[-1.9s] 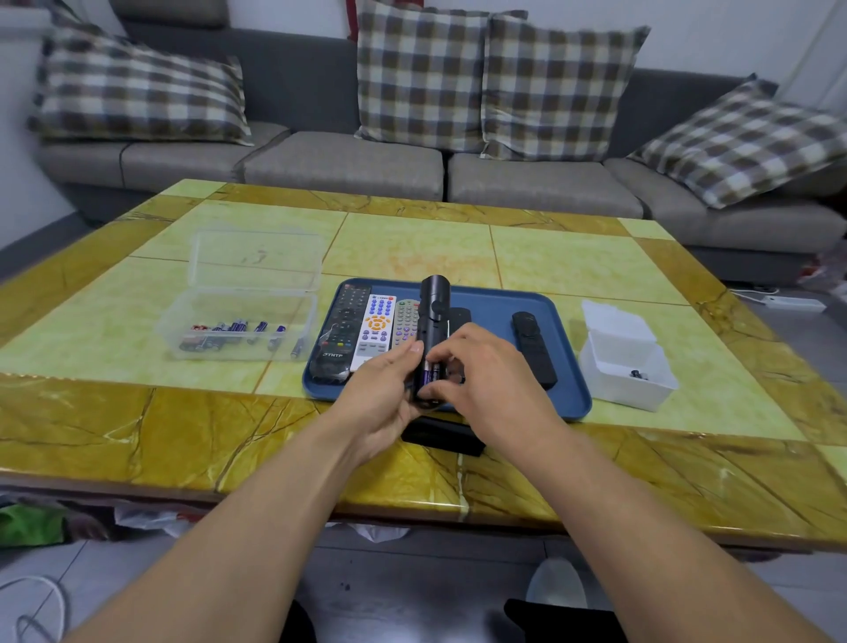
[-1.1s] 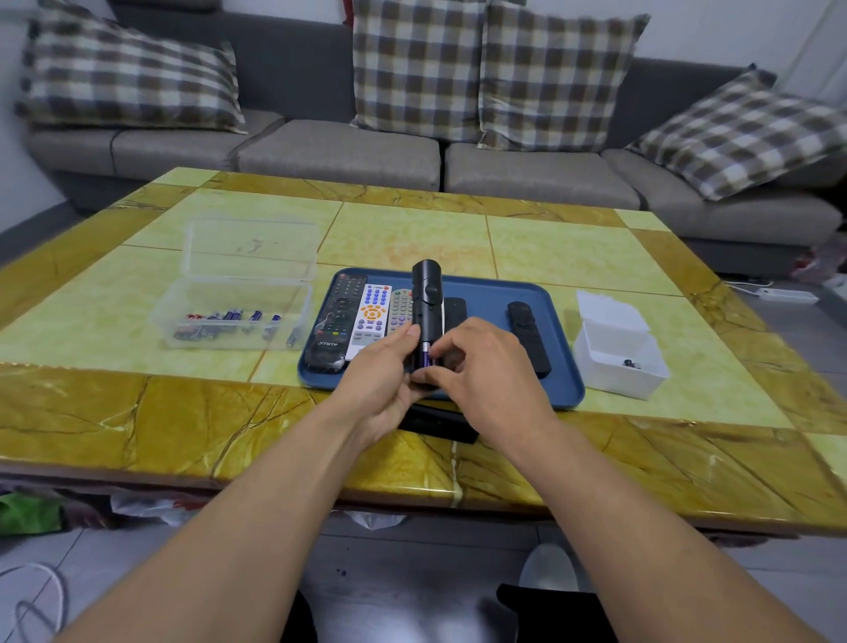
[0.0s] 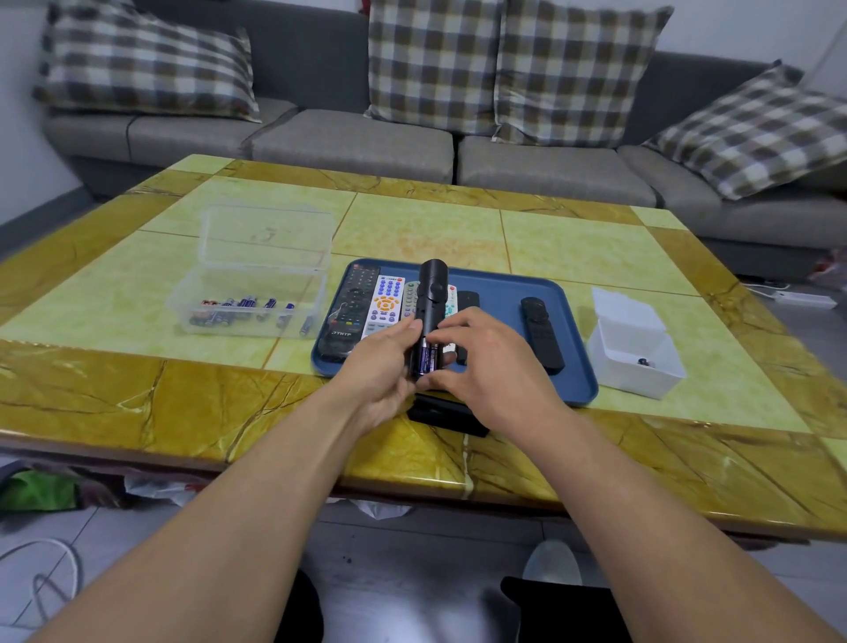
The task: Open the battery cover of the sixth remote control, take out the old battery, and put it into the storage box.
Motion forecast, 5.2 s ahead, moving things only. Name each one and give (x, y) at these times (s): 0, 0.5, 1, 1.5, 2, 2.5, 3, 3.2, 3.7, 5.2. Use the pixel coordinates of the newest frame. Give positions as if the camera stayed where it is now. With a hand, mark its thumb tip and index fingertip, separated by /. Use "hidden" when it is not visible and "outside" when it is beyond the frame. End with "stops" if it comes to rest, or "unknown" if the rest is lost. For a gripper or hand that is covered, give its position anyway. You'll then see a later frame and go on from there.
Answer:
slim black remote control: (430, 317) (438, 321) (433, 321) (445, 323) (459, 346) (439, 340) (388, 310) (306, 284) (179, 275) (411, 293)
pair of old purple batteries: (429, 357) (436, 355) (436, 357) (432, 363) (428, 370) (425, 376) (463, 352) (423, 346) (280, 295) hidden
left hand: (418, 324)/(434, 318) (426, 331)/(441, 329) (425, 325)/(447, 326) (434, 329)/(449, 337) (448, 352)/(463, 354) (429, 344)/(441, 346) (375, 313)/(393, 312) (293, 291)/(311, 288) (174, 296)/(180, 279) (388, 292)/(420, 289)
right hand: (422, 373)/(426, 333) (415, 373)/(430, 337) (456, 327)/(465, 309) (437, 376)/(422, 379) (429, 396)/(420, 385) (425, 392)/(407, 378) (460, 328)/(447, 331) (408, 330)/(395, 325) (302, 285)/(287, 303) (577, 281)/(573, 286)

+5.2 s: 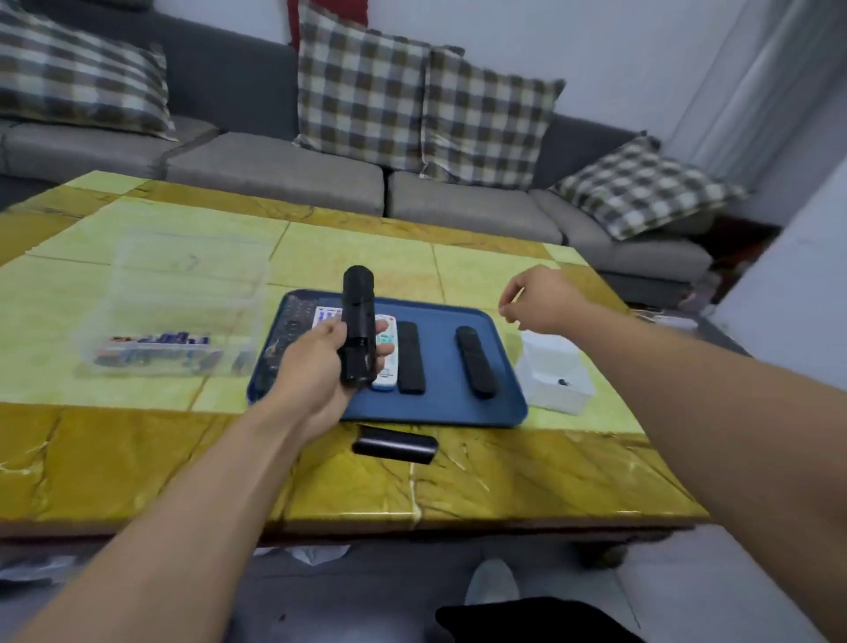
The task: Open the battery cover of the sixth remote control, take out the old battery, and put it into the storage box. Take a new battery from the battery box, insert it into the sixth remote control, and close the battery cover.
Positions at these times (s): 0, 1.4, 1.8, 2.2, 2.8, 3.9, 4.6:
slim black remote control: (359, 326) (452, 350) (450, 353) (448, 353) (436, 347) (387, 334) (356, 319)
pair of new purple batteries: (564, 383) (573, 370) (579, 371) (563, 359) (535, 338) (393, 362) hidden
left hand: (336, 325)/(368, 322) (438, 351)/(450, 335) (438, 351)/(447, 335) (437, 352)/(444, 336) (426, 349)/(435, 335) (375, 336)/(395, 316) (350, 330)/(359, 306)
right hand: (510, 313)/(506, 317) (563, 368)/(555, 359) (568, 369)/(563, 359) (553, 380)/(558, 376) (529, 334)/(531, 322) (380, 363)/(387, 350) (363, 374)/(356, 341)

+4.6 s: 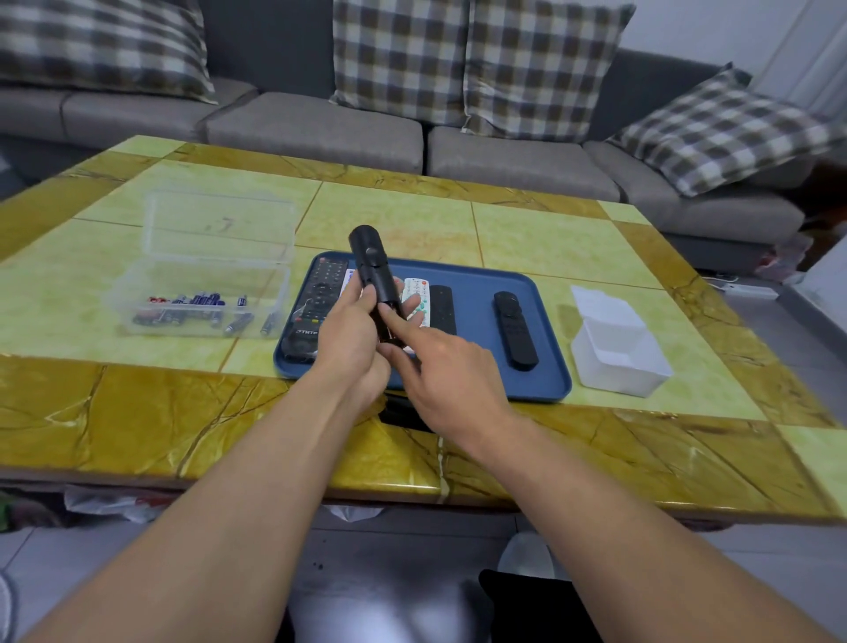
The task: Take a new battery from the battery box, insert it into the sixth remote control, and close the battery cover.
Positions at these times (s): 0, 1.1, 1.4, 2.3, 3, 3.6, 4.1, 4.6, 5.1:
slim black remote control: (379, 282) (418, 307) (412, 307) (392, 308) (360, 311) (424, 313) (444, 320) (452, 319) (422, 304)
black battery cover: (402, 414) (402, 414) (402, 414) (402, 414) (447, 349) (446, 343) (445, 346) (439, 338) (427, 326)
pair of new purple batteries: hidden (421, 338) (416, 341) (406, 342) (397, 333) hidden hidden hidden hidden
left hand: (372, 294)/(383, 268) (404, 307)/(419, 295) (401, 307)/(410, 293) (408, 320)/(404, 315) (358, 280)/(376, 296) (433, 320)/(432, 304) (435, 311)/(442, 306) (419, 301)/(437, 306) (411, 291)/(427, 298)
right hand: (384, 342)/(378, 305) (446, 326)/(446, 307) (429, 352)/(422, 336) (433, 375)/(451, 368) (451, 369)/(462, 350) (439, 333)/(455, 329) (455, 339)/(446, 358) (451, 341)/(433, 341) (444, 337)/(431, 337)

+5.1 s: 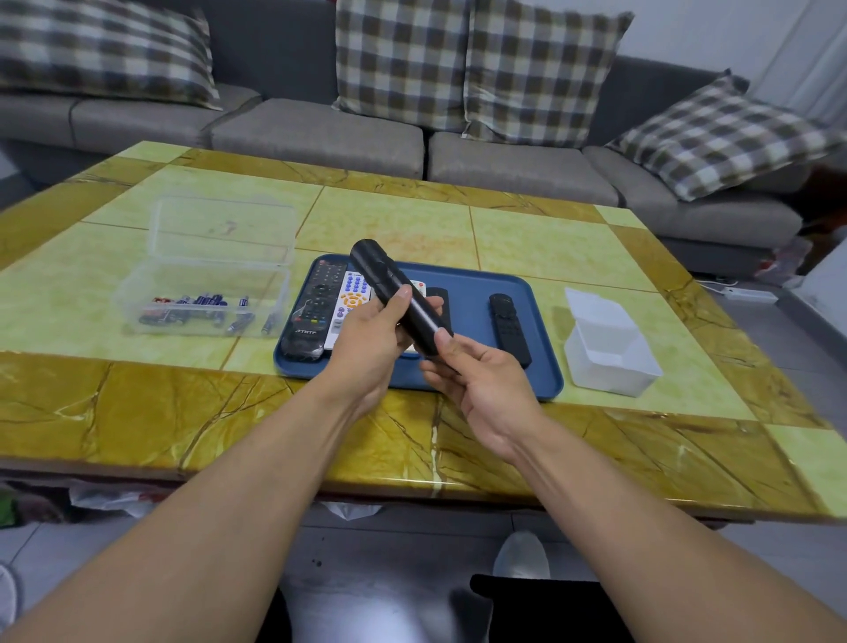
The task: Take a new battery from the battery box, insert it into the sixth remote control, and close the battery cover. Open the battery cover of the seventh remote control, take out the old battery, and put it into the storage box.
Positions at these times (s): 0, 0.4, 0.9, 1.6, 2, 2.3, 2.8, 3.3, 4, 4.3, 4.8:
slim black remote control: (400, 297) (417, 299) (457, 313) (463, 309) stops
black battery cover: (422, 326) (443, 326) hidden hidden hidden hidden hidden hidden hidden hidden hidden
second slim black remote control: (510, 330) (510, 330) (510, 330) (509, 312) (521, 290) (432, 280) (438, 289) (425, 299) (338, 304) (368, 307) (416, 317)
second black battery cover: hidden hidden hidden hidden hidden (447, 331) (439, 331) (435, 336) (408, 417) stops
pair of old blue-purple batteries: hidden hidden hidden hidden hidden hidden hidden hidden (371, 341) (393, 341) (411, 360)
left hand: (405, 291)/(421, 298) (415, 302)/(435, 320) (415, 362)/(414, 326) (421, 355)/(421, 322) (420, 340)/(421, 320) (432, 296)/(436, 306) (431, 310)/(425, 307) (411, 298)/(413, 308) (327, 279)/(356, 296) (365, 295)/(389, 305) (397, 296)/(432, 308)
right hand: (437, 335)/(425, 336) (436, 330)/(432, 321) (463, 325)/(477, 322) (499, 345)/(507, 314) (526, 329)/(526, 303) (450, 324)/(454, 318) (446, 326)/(441, 329) (434, 355)/(446, 329) (429, 432)/(431, 399) (427, 423)/(437, 399) (411, 360)/(404, 335)

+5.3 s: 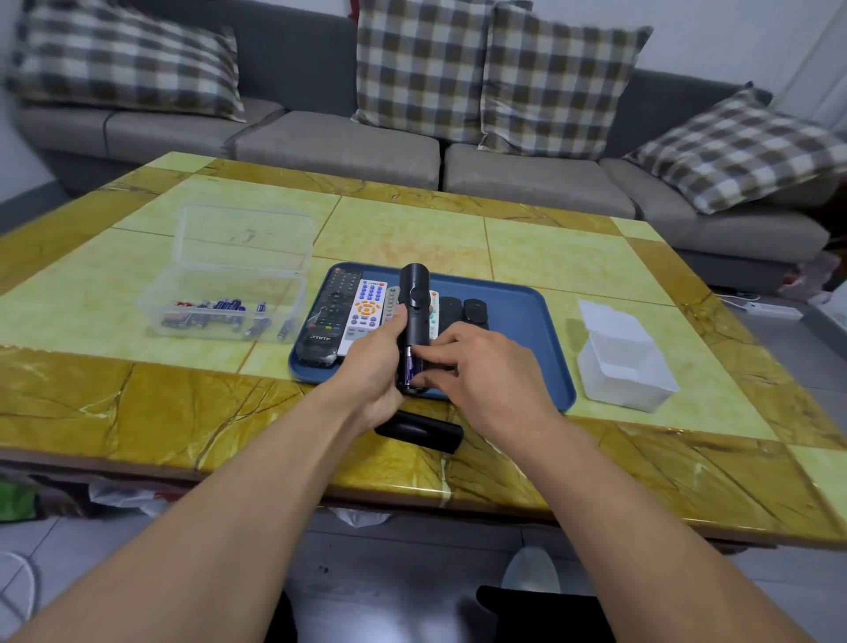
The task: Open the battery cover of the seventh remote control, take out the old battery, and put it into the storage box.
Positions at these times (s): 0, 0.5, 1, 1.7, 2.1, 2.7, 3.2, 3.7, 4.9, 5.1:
second slim black remote control: (414, 326) (413, 333) (418, 323) (412, 329) (411, 329) (425, 334) (430, 341) (426, 339) (422, 346) (422, 350)
pair of old blue-purple batteries: (414, 369) (408, 375) (415, 367) (410, 375) (410, 370) (416, 390) (419, 390) (421, 384) (400, 383) (402, 384)
left hand: (405, 308)/(438, 319) (404, 318)/(430, 332) (410, 307)/(442, 319) (408, 312)/(438, 325) (404, 312)/(434, 326) (423, 324)/(445, 340) (426, 325)/(441, 345) (424, 322)/(445, 338) (420, 335)/(443, 346) (422, 342)/(442, 348)
right hand: (413, 368)/(408, 353) (402, 383)/(403, 360) (399, 373)/(406, 344) (411, 360)/(405, 357) (402, 366)/(402, 347) (409, 379)/(422, 369) (420, 357)/(431, 367) (422, 370)/(438, 361) (402, 384)/(394, 375) (393, 391)/(385, 380)

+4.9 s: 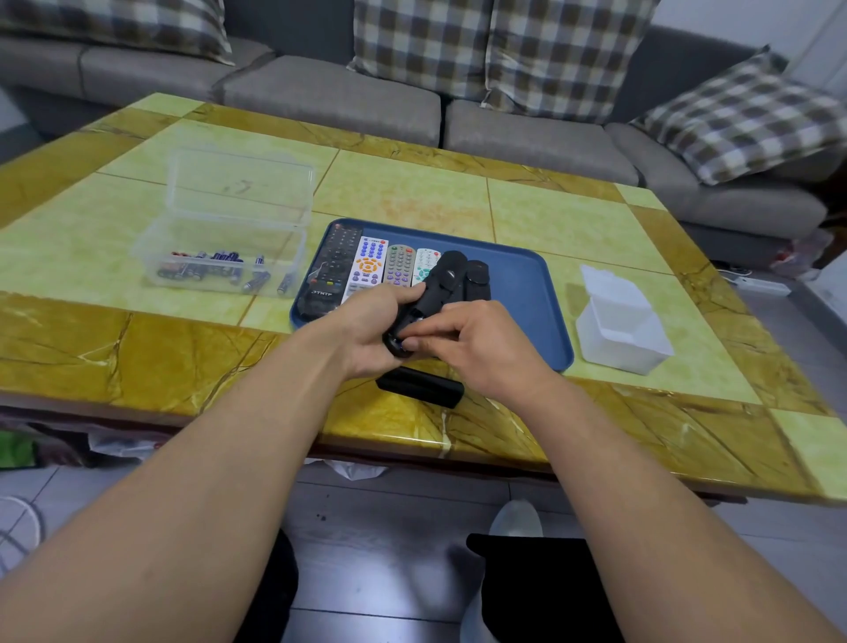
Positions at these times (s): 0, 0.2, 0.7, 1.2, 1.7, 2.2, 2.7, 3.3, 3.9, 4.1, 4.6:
second slim black remote control: (426, 302) (426, 307) (419, 300) (411, 319) (397, 290) (378, 280) (336, 263) (150, 225) (148, 217) (148, 217) (325, 236)
pair of old blue-purple batteries: (404, 338) (406, 339) (412, 343) (408, 342) (475, 328) (454, 349) (448, 354) (260, 207) hidden hidden hidden
left hand: (424, 291)/(447, 303) (426, 298)/(447, 305) (422, 297)/(434, 301) (427, 306)/(442, 312) (392, 276)/(409, 290) (367, 268)/(383, 274) (326, 253)/(347, 255) (138, 230)/(176, 223) (137, 225)/(172, 217) (137, 225)/(171, 217) (315, 228)/(344, 234)
right hand: (406, 338)/(398, 329) (398, 345)/(390, 334) (405, 350)/(399, 350) (409, 345)/(401, 332) (469, 306)/(452, 309) (442, 361)/(444, 350) (435, 345)/(424, 347) (250, 230)/(247, 222) (260, 240)/(261, 246) (270, 240)/(265, 237) (426, 199)/(410, 196)

